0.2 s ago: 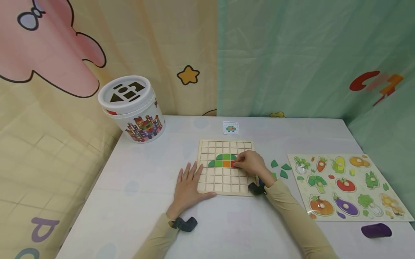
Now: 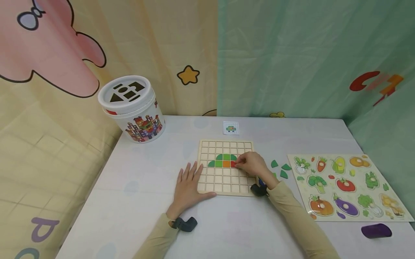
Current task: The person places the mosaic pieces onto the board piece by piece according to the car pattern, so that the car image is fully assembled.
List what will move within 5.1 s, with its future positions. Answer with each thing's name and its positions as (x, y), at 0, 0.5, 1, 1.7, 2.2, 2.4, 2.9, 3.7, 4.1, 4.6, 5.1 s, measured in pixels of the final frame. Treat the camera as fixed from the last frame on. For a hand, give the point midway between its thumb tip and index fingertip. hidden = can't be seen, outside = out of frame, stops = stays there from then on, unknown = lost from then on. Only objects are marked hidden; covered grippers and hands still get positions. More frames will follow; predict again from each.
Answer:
dark green quarter-circle mosaic piece: (274, 164) (274, 164) (274, 164) (271, 163) (269, 165) (269, 165) (256, 163) (242, 163) stops
right hand: (234, 167) (242, 165) (269, 160) (270, 165) (270, 166) (270, 165) (256, 163) (241, 165) stops

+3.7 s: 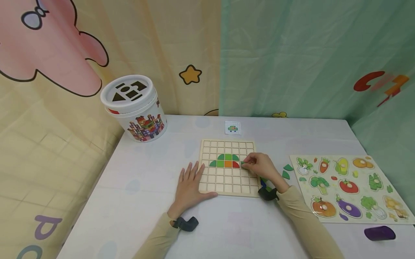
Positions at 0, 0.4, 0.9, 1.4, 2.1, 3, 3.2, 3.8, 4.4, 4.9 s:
dark green quarter-circle mosaic piece: (288, 168) (288, 168) (288, 168) (288, 168) hidden (287, 167) (286, 167) (278, 163) (269, 161) (235, 165)
right hand: (243, 165) (243, 165) (244, 166) (245, 167) (261, 166) (289, 169) (288, 168) (279, 164) (268, 162) (233, 167)

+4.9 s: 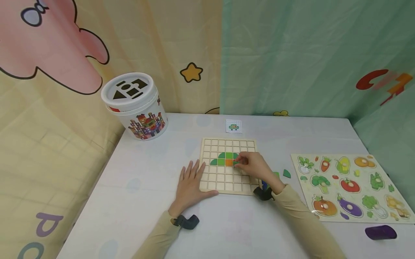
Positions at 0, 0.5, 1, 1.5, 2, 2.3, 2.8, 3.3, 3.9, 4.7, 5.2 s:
dark green quarter-circle mosaic piece: (236, 163) (216, 167) stops
light green square mosaic piece: (266, 176) (266, 176) (266, 176) (266, 176) (266, 176) (266, 176) (265, 176) (265, 176) (266, 173) (268, 172) (264, 166)
right hand: (234, 166) (215, 168) (213, 168) (213, 170) (214, 171) (223, 171) (256, 170) (266, 174) (266, 174) (269, 174) (263, 168)

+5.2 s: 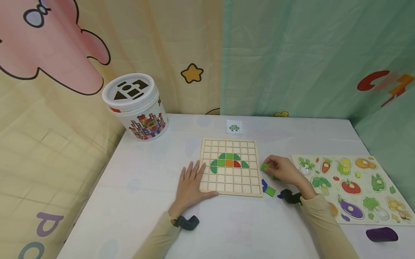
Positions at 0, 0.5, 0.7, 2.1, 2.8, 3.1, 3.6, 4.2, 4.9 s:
light green square mosaic piece: (265, 167) (237, 166) (230, 168) (221, 170) stops
light green square mosaic piece: (277, 176) (277, 176) (277, 176) (277, 176) (277, 176) (277, 176) (276, 176) (277, 176) (257, 166)
right hand: (264, 169) (238, 168) (229, 169) (221, 169) (237, 171) (261, 169) (277, 176) (276, 178) (256, 169)

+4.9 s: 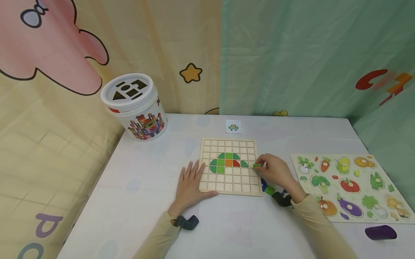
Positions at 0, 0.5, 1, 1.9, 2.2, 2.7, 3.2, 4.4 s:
light green square mosaic piece: (257, 165) (231, 170) stops
right hand: (256, 168) (232, 172) (228, 170) (230, 171) (233, 173) (255, 172) (270, 189) (272, 186)

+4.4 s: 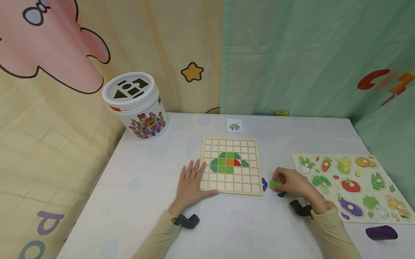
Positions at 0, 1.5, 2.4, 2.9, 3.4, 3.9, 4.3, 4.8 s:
light green square mosaic piece: (274, 185) (239, 169) stops
right hand: (273, 186) (240, 171) (238, 170) (238, 170) (240, 172) (266, 168) (282, 171) (286, 174)

